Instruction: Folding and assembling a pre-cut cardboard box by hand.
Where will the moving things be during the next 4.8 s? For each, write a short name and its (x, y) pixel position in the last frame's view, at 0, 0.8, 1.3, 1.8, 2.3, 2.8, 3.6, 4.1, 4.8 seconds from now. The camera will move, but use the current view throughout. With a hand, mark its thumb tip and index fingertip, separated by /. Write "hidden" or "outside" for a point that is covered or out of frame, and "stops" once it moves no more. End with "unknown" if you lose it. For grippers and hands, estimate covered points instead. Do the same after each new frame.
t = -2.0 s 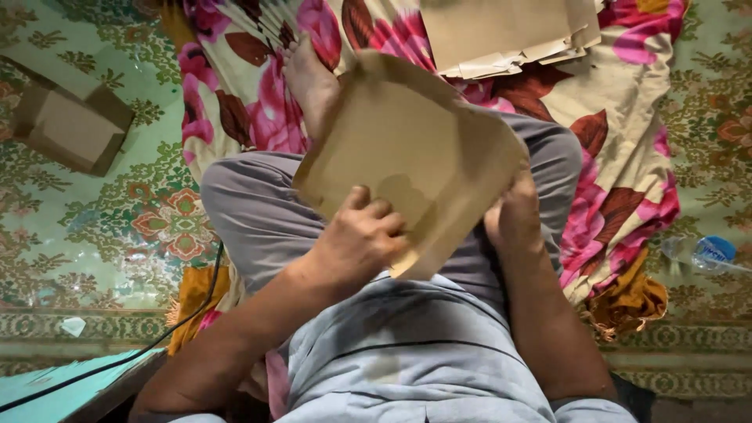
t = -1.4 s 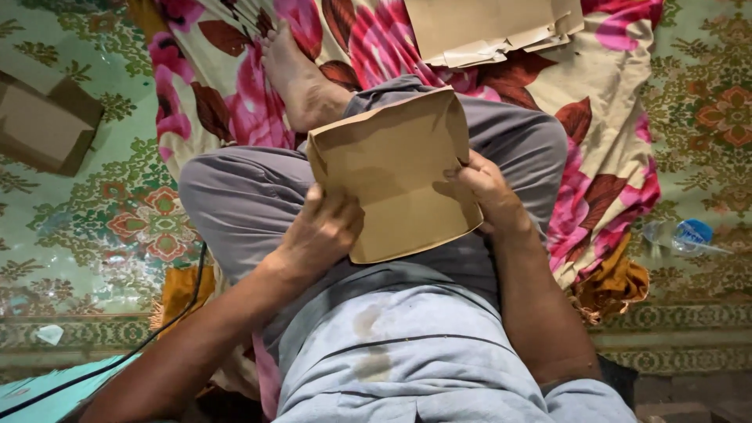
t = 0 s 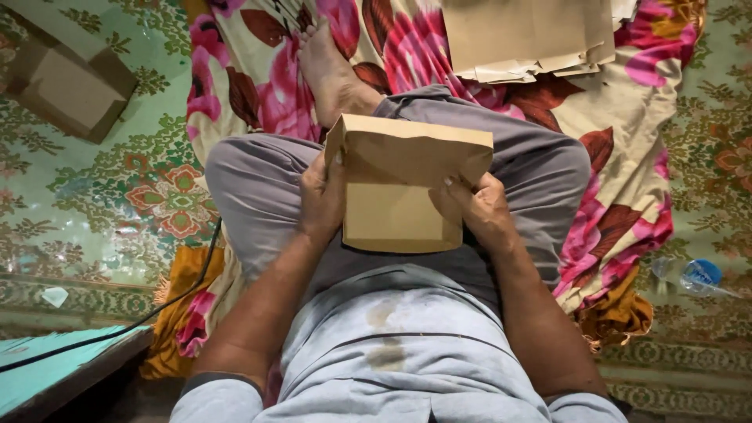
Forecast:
brown cardboard clamshell box: (407, 182) (391, 165) (396, 157) (435, 168) (409, 194) (410, 191) (404, 187) stops
left hand: (339, 147)/(349, 166) (335, 184)/(339, 153) (392, 197)/(389, 167) (374, 243)/(360, 177) (393, 235)/(391, 219) (382, 207)/(377, 212) (373, 210)/(381, 205) (380, 218)/(391, 205) (374, 215)/(371, 216)
right hand: (438, 179)/(441, 178) (464, 200)/(456, 196) (430, 196)/(416, 194) (458, 190)/(446, 186) (399, 243)/(405, 241) (413, 227)/(418, 222) (412, 217)/(396, 212) (407, 224)/(395, 216) (401, 230)/(393, 221)

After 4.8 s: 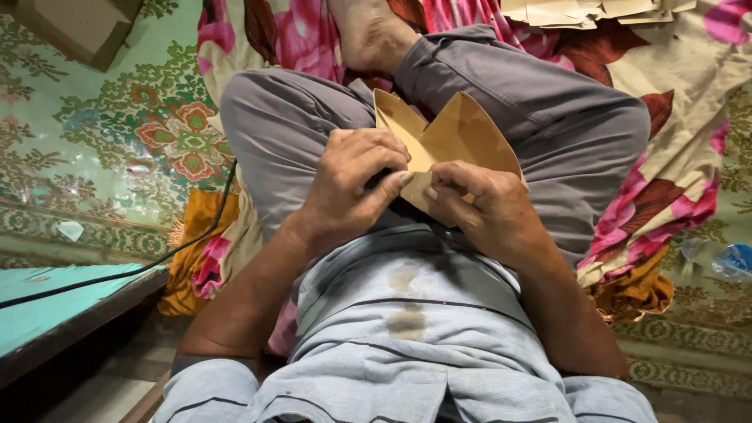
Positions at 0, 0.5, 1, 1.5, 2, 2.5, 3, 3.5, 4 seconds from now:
brown cardboard clamshell box: (444, 143) (450, 143) (465, 123) (468, 127) (503, 97) (485, 118) (506, 123) (496, 122) (481, 113)
left hand: (412, 173)/(408, 174) (410, 171)/(398, 178) (416, 187)/(423, 183) (467, 210)/(462, 214) (464, 155)/(470, 165) (467, 175)/(465, 199) (472, 190)/(458, 216) (472, 178)/(461, 209) (479, 197)/(460, 215)
right hand: (436, 193)/(428, 182) (433, 197)/(432, 145) (447, 173)/(440, 136) (468, 190)/(463, 154) (546, 177)/(566, 145) (515, 169)/(517, 137) (517, 173)/(518, 162) (526, 179)/(520, 168) (485, 177)/(482, 146)

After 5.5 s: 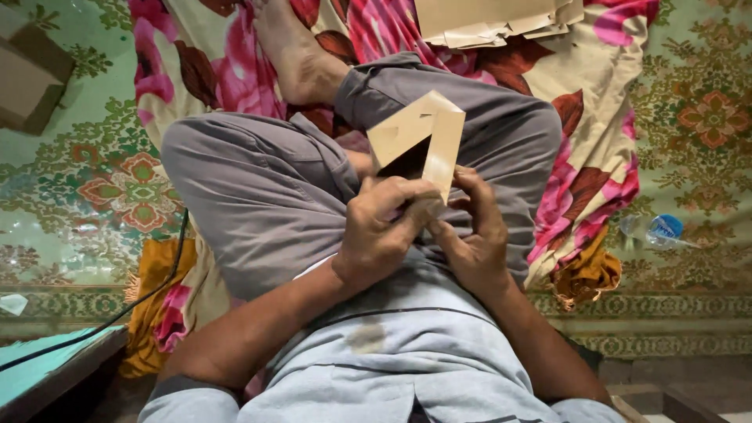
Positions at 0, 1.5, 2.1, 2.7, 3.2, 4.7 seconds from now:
brown cardboard clamshell box: (417, 147) (420, 147) (410, 147) (405, 145) (382, 127) (393, 127)
left hand: (437, 204)/(440, 190) (430, 199)/(433, 194) (427, 203)/(418, 234) (433, 205)/(420, 227) (423, 173)/(411, 204) (407, 187)/(418, 198)
right hand: (430, 218)/(460, 173) (471, 169)/(455, 169) (442, 184)/(430, 181) (442, 186)/(431, 182) (409, 206)/(433, 166) (418, 201)/(425, 191)

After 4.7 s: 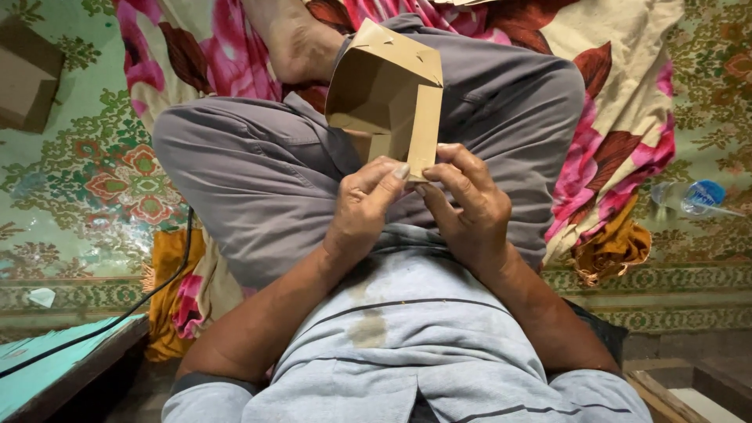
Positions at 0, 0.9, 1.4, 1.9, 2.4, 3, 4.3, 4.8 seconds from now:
brown cardboard clamshell box: (390, 100) (393, 100) (410, 125) (411, 125) (415, 125) (413, 122) (407, 109) (404, 108)
left hand: (408, 167)/(421, 178) (422, 176)/(429, 174) (439, 210)/(453, 188) (441, 198)/(453, 180) (439, 190)/(445, 182) (437, 185)/(444, 182) (431, 177)/(438, 175) (421, 166)/(429, 173)
right hand: (421, 181)/(428, 170) (427, 182)/(436, 170) (441, 195)/(462, 180) (452, 189)/(466, 189) (474, 182)/(472, 188) (469, 182)/(464, 188) (452, 175)/(453, 183) (450, 174)/(449, 183)

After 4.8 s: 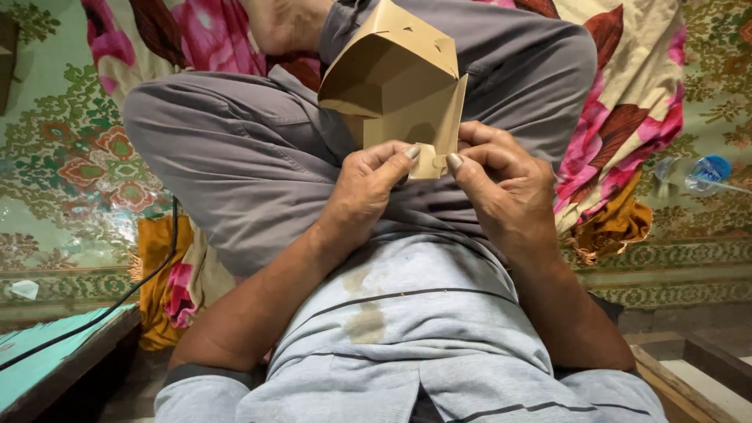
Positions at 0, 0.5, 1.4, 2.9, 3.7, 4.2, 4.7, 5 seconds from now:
brown cardboard clamshell box: (399, 85) (399, 85) (390, 90) (392, 99) stops
left hand: (418, 149)/(428, 156) (414, 146)/(418, 157) (419, 149)/(417, 175) (406, 177)/(415, 178) (414, 185)/(417, 182) stops
right hand: (451, 158)/(450, 168) (447, 158)/(445, 168) (434, 163)/(440, 172) (433, 171)/(436, 178) stops

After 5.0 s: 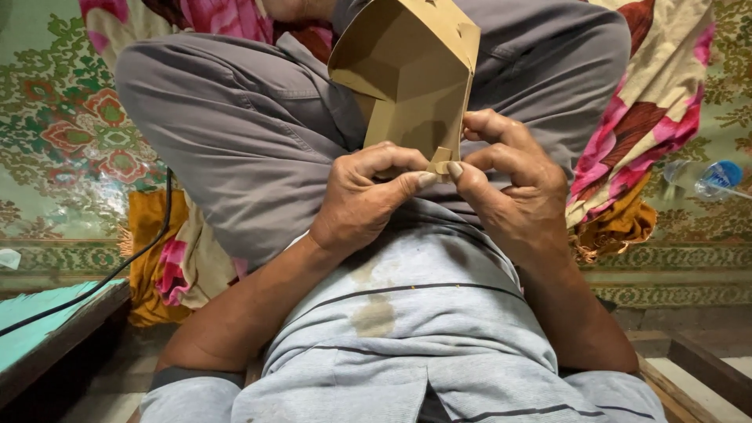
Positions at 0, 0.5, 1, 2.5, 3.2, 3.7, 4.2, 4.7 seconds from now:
brown cardboard clamshell box: (411, 78) (411, 79) (415, 73) (396, 72) (395, 73) (394, 74) (398, 74) (401, 75)
left hand: (430, 175)/(431, 172) (432, 177)/(431, 174) (431, 167)/(430, 171) (414, 144)/(408, 179) (420, 175)/(415, 169) (420, 175)/(415, 169) (419, 172)/(423, 173) (426, 163)/(427, 179)
right hand: (454, 162)/(456, 173) (454, 161)/(455, 169) (460, 153)/(457, 156) (447, 139)/(451, 155) (446, 139)/(452, 154) (441, 138)/(448, 156) (450, 141)/(456, 153) (454, 141)/(462, 152)

